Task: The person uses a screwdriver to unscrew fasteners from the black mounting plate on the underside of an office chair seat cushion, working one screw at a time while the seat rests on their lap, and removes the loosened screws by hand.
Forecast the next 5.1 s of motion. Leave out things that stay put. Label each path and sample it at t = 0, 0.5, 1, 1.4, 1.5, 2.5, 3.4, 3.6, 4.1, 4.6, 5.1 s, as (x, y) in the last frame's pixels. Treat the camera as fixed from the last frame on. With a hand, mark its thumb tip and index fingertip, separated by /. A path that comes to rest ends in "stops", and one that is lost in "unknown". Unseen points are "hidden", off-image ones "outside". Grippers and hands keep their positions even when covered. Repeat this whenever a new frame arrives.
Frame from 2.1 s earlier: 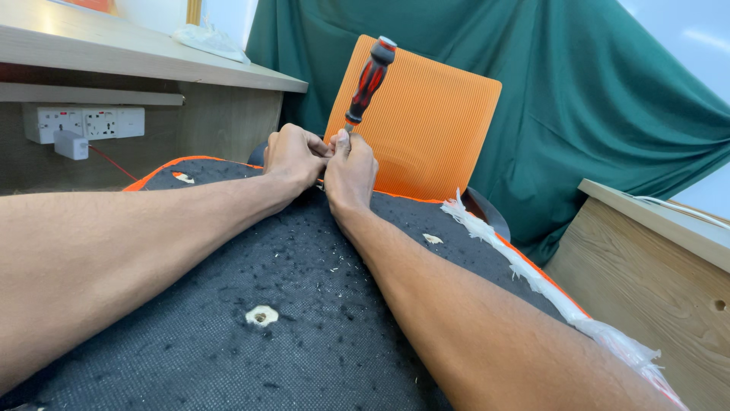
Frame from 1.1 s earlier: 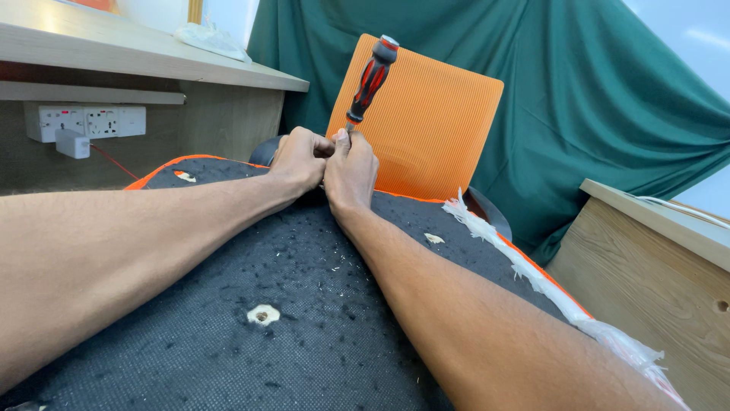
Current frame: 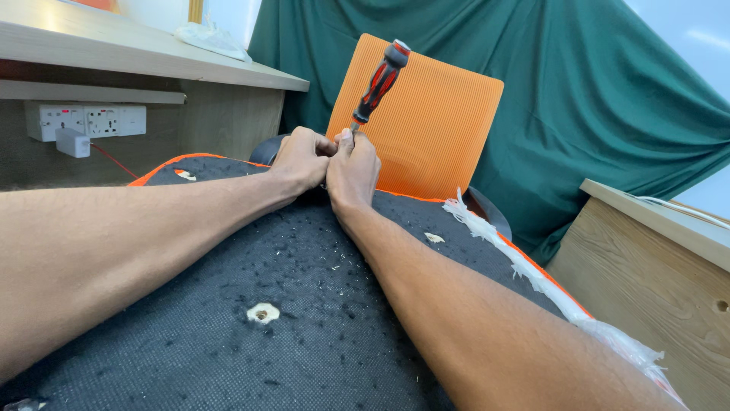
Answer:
red and black screwdriver: (363, 114) (366, 118) (368, 122) (372, 124) (367, 122) (424, 155) (387, 130) (383, 127) (374, 122) (377, 114) (366, 106)
left hand: (339, 159)/(341, 154) (335, 164)/(341, 159) (336, 159)/(333, 157) (335, 164)/(336, 153) (333, 163)/(334, 155) (334, 178)/(337, 167) (318, 182)/(326, 172) (317, 181)/(327, 172) (329, 167)/(324, 170) (342, 159)/(331, 159) (334, 161)/(328, 163)
right hand: (348, 129)/(340, 141) (350, 131)/(343, 143) (350, 130)/(341, 148) (352, 129)/(343, 146) (350, 130)/(341, 149) (399, 147)/(375, 164) (354, 142)/(357, 151) (351, 141)/(356, 150) (343, 142)/(351, 152) (345, 133)/(356, 145) (350, 126)/(349, 133)

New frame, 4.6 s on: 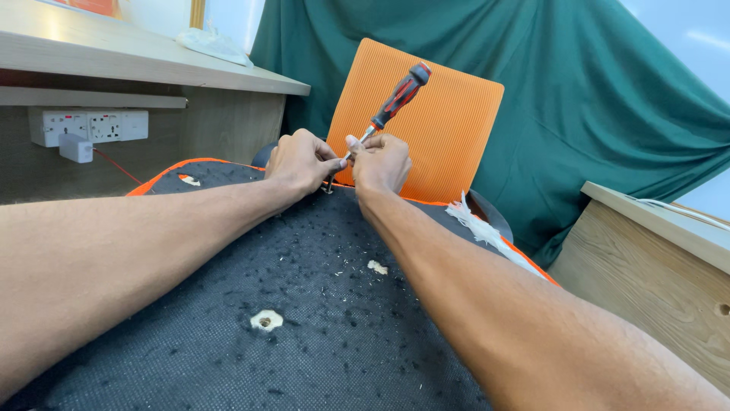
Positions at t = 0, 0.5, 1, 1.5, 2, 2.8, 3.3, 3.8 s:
red and black screwdriver: (380, 120) (369, 112) (367, 110) (370, 112) (376, 115) (357, 102) (373, 100) (384, 98)
black and orange seat cushion: (324, 308) (324, 308) (324, 308) (324, 308) (324, 308) (333, 300) (342, 292) (346, 283)
small metal screw: (328, 186) (332, 186) (332, 184) (331, 186) (329, 186) (340, 175) hidden hidden
left hand: (345, 164)/(335, 165) (337, 167)/(332, 169) (338, 168)/(334, 166) (335, 171)/(337, 161) (338, 170)/(337, 162) (333, 189)/(340, 170) (355, 172)/(357, 167) (367, 174)/(371, 175)
right hand: (348, 139)/(359, 151) (353, 133)/(352, 139) (347, 134)/(357, 141) (345, 138)/(354, 139) (354, 136)/(360, 139) (348, 126)/(351, 126) (364, 125)/(364, 123) (377, 123)/(377, 120)

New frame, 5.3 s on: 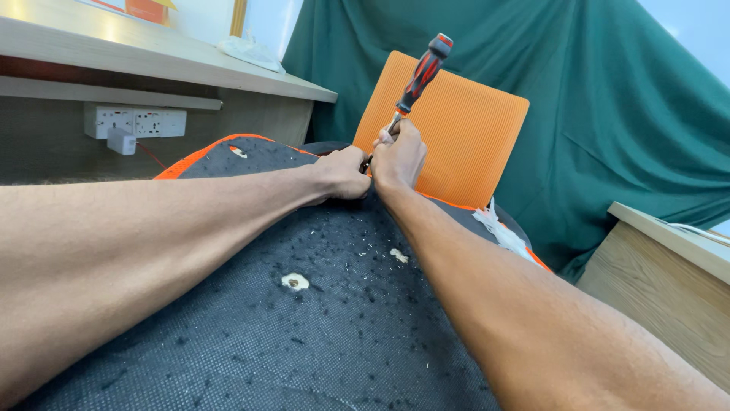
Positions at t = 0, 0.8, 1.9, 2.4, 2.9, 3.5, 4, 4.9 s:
left hand: (360, 189)/(364, 175) (354, 185)/(357, 168) (353, 187)/(350, 176) (353, 185)/(349, 172) (350, 181)/(350, 172) (354, 186)/(359, 160) (352, 180)/(364, 157) (352, 179)/(362, 153)
right hand: (387, 134)/(384, 139) (373, 132)/(378, 131) (375, 137)/(382, 142) (372, 132)/(375, 141) (373, 132)/(366, 143) (369, 134)/(381, 143) (373, 135)/(370, 140) (378, 129)/(378, 139)

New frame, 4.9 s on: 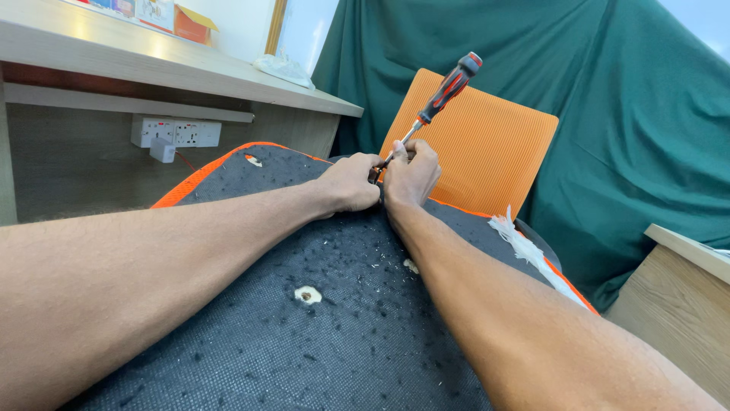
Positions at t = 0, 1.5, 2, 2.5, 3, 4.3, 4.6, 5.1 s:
red and black screwdriver: (427, 116) (428, 120) (422, 115) (424, 115) (430, 121) (409, 105) (422, 112) (436, 122)

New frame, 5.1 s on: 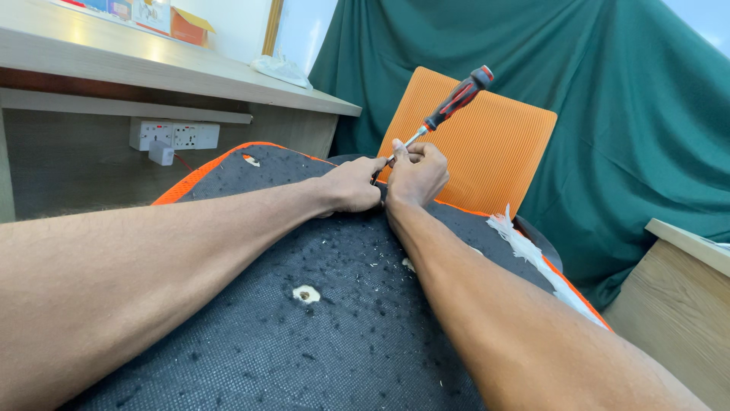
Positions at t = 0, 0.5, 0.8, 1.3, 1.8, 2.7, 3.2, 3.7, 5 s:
right hand: (395, 142)/(403, 152) (399, 138)/(396, 148) (395, 135)/(399, 147) (399, 139)/(404, 151) (396, 136)/(398, 149) (397, 143)/(399, 148) (410, 124)/(429, 131) (422, 99)/(441, 110) (443, 74)/(446, 93)

